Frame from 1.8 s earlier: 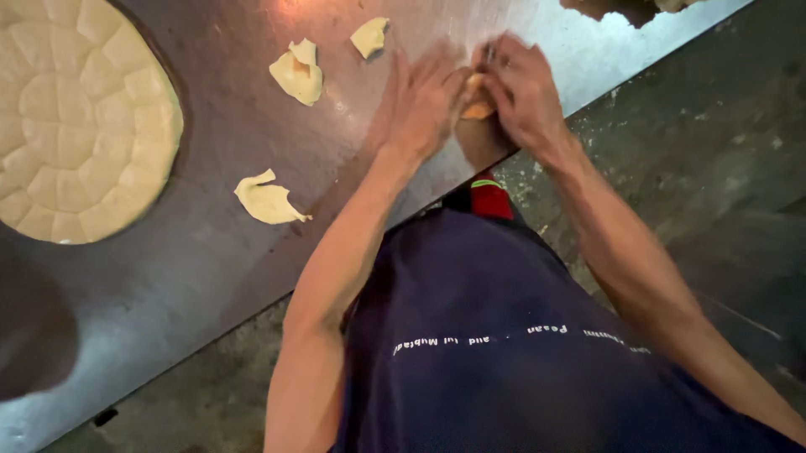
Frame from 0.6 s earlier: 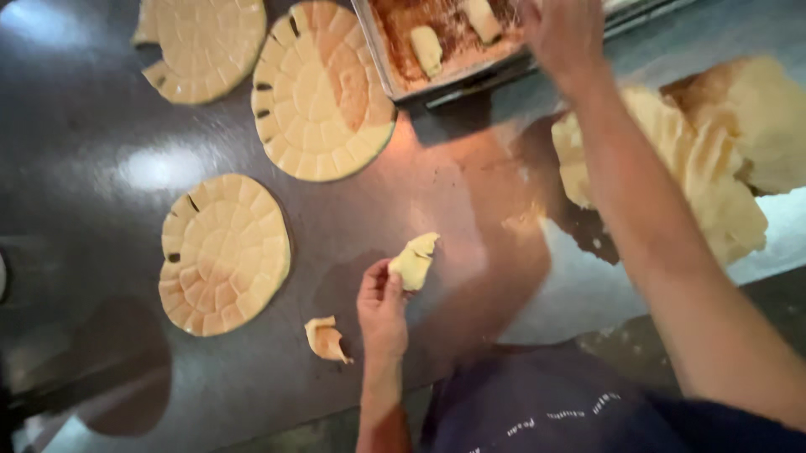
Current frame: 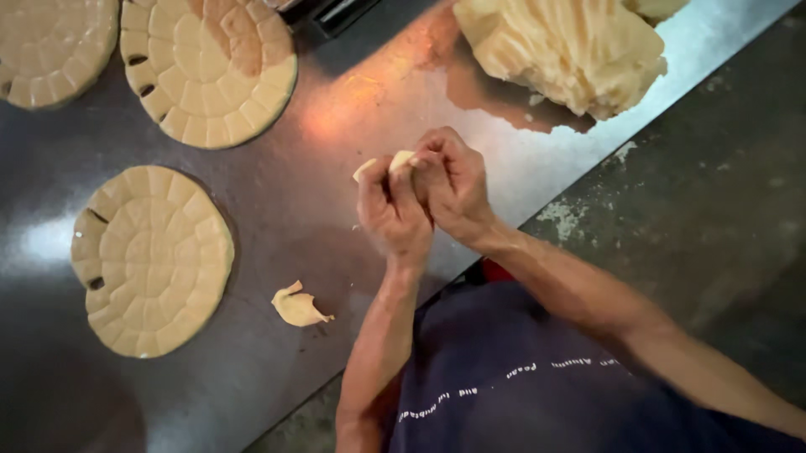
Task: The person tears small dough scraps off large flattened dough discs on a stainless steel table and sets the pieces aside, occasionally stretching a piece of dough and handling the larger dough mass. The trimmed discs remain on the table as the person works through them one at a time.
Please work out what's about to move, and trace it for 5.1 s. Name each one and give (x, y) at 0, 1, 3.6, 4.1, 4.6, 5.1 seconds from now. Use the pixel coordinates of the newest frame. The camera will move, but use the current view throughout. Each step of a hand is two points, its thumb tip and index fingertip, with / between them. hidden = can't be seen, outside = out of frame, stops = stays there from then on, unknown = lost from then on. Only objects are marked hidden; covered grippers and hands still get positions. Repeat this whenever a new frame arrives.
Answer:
dough piece: (403, 161) (440, 188) hidden hidden hidden hidden
small dough scrap: (363, 170) (363, 170) (363, 170) (363, 170) (363, 175) (388, 214)
dough piece: (298, 307) (298, 307) (298, 298) (327, 268) (336, 257) (334, 235)
left hand: (402, 169)/(401, 164) (450, 232)/(447, 209) (283, 299)/(258, 300) (318, 268)/(315, 265) (341, 264)/(329, 255) (300, 228)/(323, 223)
right hand: (424, 147)/(426, 152) (560, 106)/(565, 97) unknown

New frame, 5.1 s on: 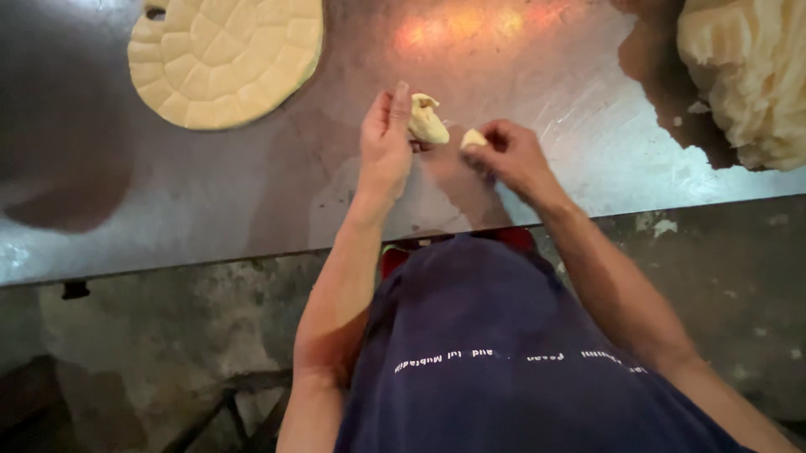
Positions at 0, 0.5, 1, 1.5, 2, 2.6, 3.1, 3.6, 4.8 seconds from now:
small dough scrap: (474, 140) (451, 115) (426, 87) (486, 80) stops
dough piece: (426, 121) (456, 127) (486, 198) (500, 171) (517, 130) (598, 131) (579, 107) (538, 137) (540, 151)
left hand: (405, 91)/(424, 103) (445, 89)/(444, 111) (438, 85)/(441, 88) (480, 205)/(496, 181) (504, 120)/(507, 126) (571, 123)/(564, 120) (586, 21)/(572, 24) (528, 222)/(541, 190) (533, 149)/(540, 120)
right hand: (471, 139)/(475, 132) (461, 137)/(462, 126) (506, 178)/(492, 172) (566, 142)/(532, 146) (552, 111)/(540, 105) (617, 111)/(598, 127) (621, 112)/(609, 114) (780, 112)/(788, 99) (553, 153)/(556, 138)

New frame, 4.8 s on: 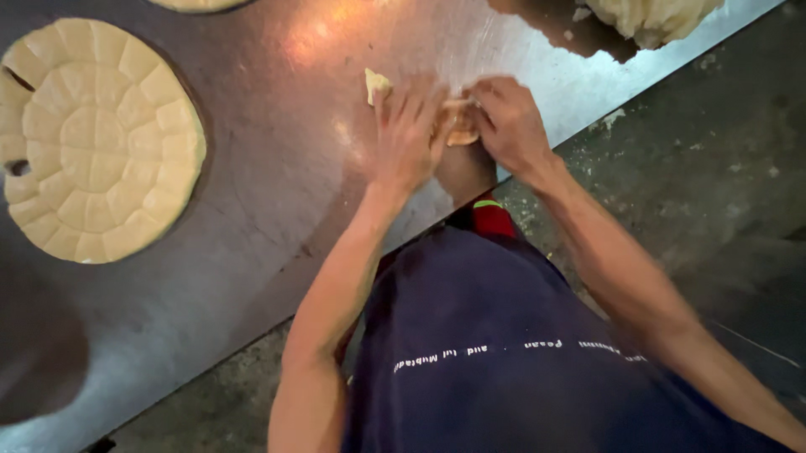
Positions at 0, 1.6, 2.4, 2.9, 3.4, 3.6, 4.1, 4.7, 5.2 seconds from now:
dough piece: hidden hidden (64, 151) outside (391, 190) (363, 211) (403, 118) (473, 102) (417, 110)
left hand: (451, 122)/(445, 93) (402, 134)/(394, 119) (81, 148)/(48, 143) outside (398, 215)/(394, 193) (383, 228)/(381, 208) (396, 130)/(404, 125) (436, 42)/(428, 52) (471, 127)/(471, 100)
right hand: (472, 117)/(467, 102) outside (389, 145)/(372, 117) (382, 151)/(369, 128) (480, 139)/(454, 118) (364, 154)/(347, 158) (411, 110)/(412, 104) (524, 84)/(512, 101) outside

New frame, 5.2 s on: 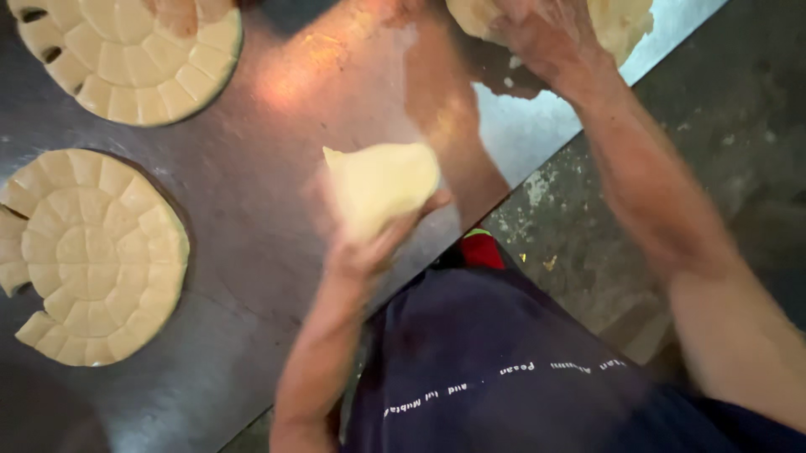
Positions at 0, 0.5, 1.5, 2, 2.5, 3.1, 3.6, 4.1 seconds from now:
dough piece: (382, 185) (421, 164) (425, 181) (416, 216) hidden hidden hidden hidden
left hand: (435, 192)/(431, 167) (447, 234)/(442, 212) (414, 183)/(407, 160) (414, 234)/(408, 194) (417, 206)/(396, 179) (419, 172)/(403, 154) (43, 213)/(23, 234) outside

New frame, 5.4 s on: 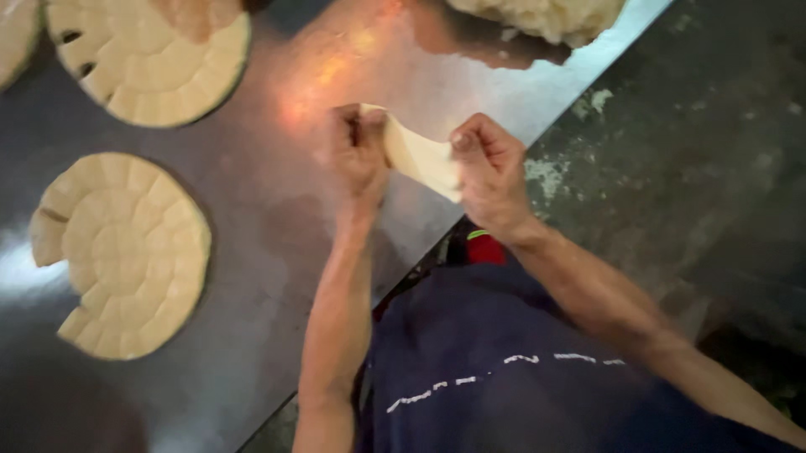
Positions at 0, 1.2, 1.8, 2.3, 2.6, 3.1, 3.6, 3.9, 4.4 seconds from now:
dough piece: (419, 156) (441, 162) (444, 164) (440, 175) (437, 202) hidden hidden hidden hidden
left hand: (381, 105)/(374, 110) (431, 154)/(425, 127) (438, 196)/(443, 172) (434, 193)/(431, 174) (370, 210)/(360, 197) (330, 200)/(308, 189) (338, 190)/(318, 181) (214, 199)/(181, 192) (112, 304)/(88, 309)
right hand: (463, 125)/(456, 146) (518, 113)/(527, 96) (462, 190)/(452, 170) (459, 180)/(450, 167) (456, 211)/(445, 191) unknown

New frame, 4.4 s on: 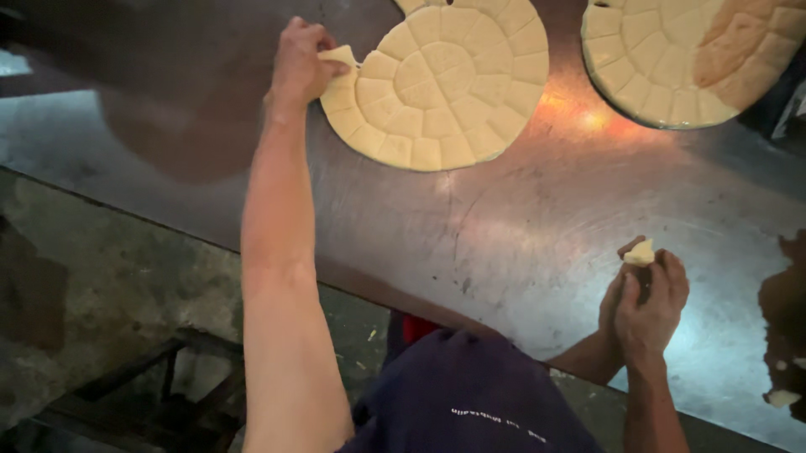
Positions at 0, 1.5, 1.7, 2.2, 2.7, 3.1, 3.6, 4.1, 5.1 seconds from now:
dough piece: (336, 59) (734, 391) (782, 434) (743, 367) (660, 327) (654, 329) (649, 337) (623, 357) hidden
left hand: (341, 64)/(328, 43) (711, 325)/(700, 323) (739, 359)/(741, 345) (671, 385)/(707, 364) (606, 338)/(622, 324) (639, 304)/(646, 296) (597, 333)/(619, 319) (567, 336)/(585, 327) (523, 237)/(526, 220)
right hand: (629, 276)/(650, 261) (745, 374)/(715, 372) (759, 381)/(720, 375) (796, 331)/outside (773, 363)/(778, 364) (597, 334)/(628, 321) (623, 347)/(632, 336) (606, 374)/(630, 362) outside

